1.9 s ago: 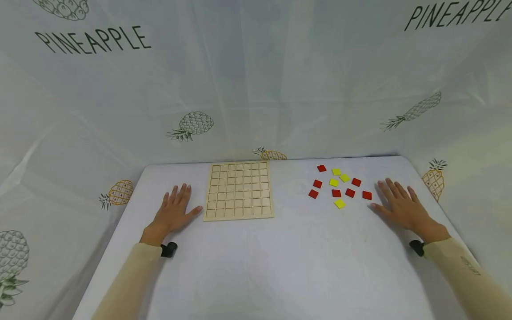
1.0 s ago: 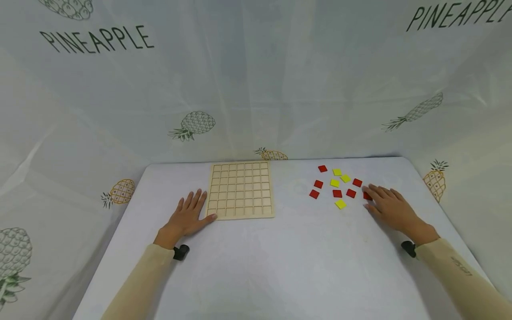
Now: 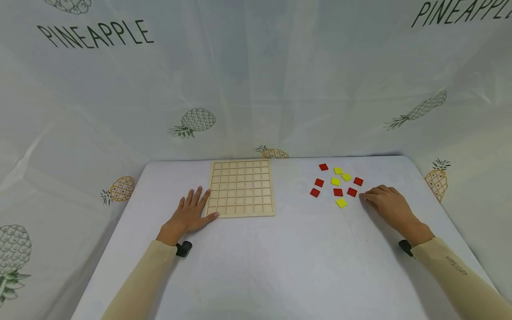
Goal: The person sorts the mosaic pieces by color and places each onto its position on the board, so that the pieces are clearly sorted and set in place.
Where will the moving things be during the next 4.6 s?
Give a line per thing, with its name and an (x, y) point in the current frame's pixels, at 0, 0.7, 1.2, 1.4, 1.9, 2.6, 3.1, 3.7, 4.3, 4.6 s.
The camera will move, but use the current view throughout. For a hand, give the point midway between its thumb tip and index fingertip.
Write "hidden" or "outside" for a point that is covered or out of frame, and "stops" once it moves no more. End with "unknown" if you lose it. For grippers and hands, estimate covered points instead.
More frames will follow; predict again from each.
red square mosaic tile: (366, 196) (360, 192) (335, 186) (319, 185) (286, 187) (247, 187) (228, 185) (216, 184) (210, 185) (210, 185)
right hand: (371, 202) (367, 198) (342, 190) (326, 188) (287, 189) (247, 190) (227, 187) (214, 185) (209, 185) (208, 185)

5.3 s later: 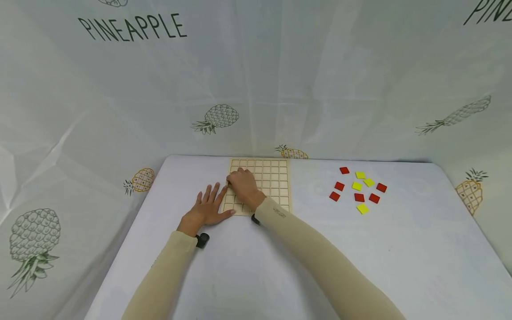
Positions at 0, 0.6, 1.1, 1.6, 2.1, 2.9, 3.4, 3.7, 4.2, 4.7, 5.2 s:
red square mosaic tile: (334, 196) (334, 196) (334, 196) (334, 196) (334, 196) (332, 198) (324, 193) (308, 189) (283, 184) (260, 181) (246, 182)
right hand: (228, 185) (245, 190) (282, 193) (319, 198) (335, 202) (337, 203) (329, 198) (311, 192) (285, 186) (259, 182) (244, 182)

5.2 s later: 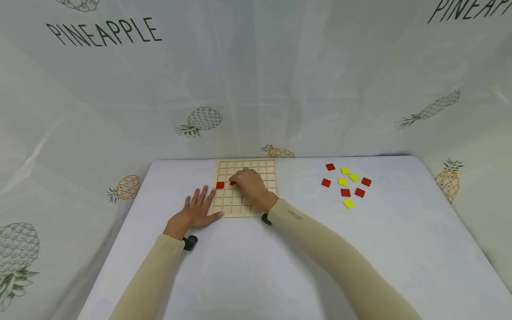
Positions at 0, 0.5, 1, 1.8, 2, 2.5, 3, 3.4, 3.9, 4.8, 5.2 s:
red square mosaic tile: (326, 182) (326, 182) (326, 182) (326, 182) (326, 182) (326, 182) (326, 182) (326, 182) (324, 183) (316, 183) (297, 183)
right hand: (231, 184) (227, 184) (226, 187) (243, 188) (255, 188) (287, 189) (313, 191) (324, 188) (328, 186) (320, 186) (300, 184)

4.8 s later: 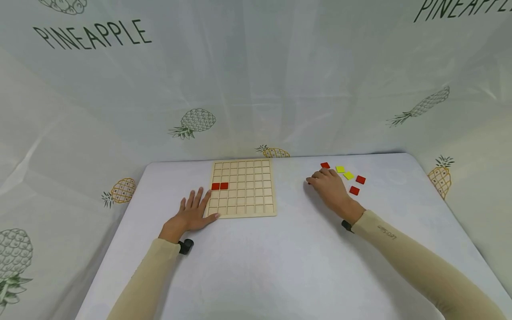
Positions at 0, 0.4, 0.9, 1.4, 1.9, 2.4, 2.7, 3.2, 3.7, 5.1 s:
red square mosaic tile: (310, 182) (291, 182) (269, 182) (251, 183) (237, 183) (232, 184) stops
right hand: (314, 185) (294, 184) (272, 184) (252, 184) (237, 185) (233, 186) (231, 187) (229, 187) (236, 190) (306, 195)

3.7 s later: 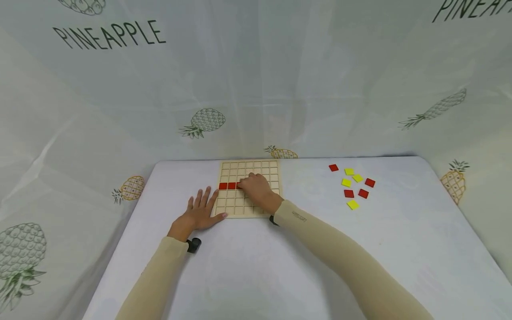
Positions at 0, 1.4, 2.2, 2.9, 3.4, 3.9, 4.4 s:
red square mosaic tile: (349, 194) (349, 194) (347, 193) (346, 192) (346, 193) (337, 191) (305, 189)
right hand: (244, 190) (315, 196) (347, 197) (353, 199) (354, 200) (342, 196) (308, 193)

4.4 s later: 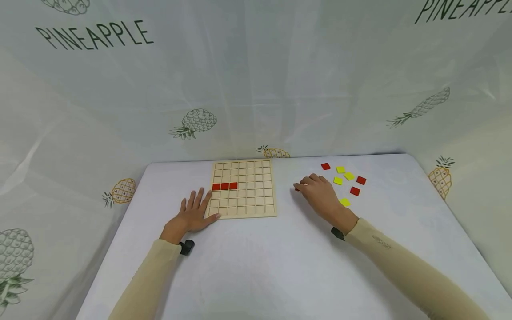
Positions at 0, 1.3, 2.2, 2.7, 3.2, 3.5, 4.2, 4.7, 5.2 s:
red square mosaic tile: (298, 188) (244, 186) stops
right hand: (301, 192) (246, 188) (241, 186) (247, 190) (268, 188) (287, 189) (326, 195) (352, 198) (362, 196)

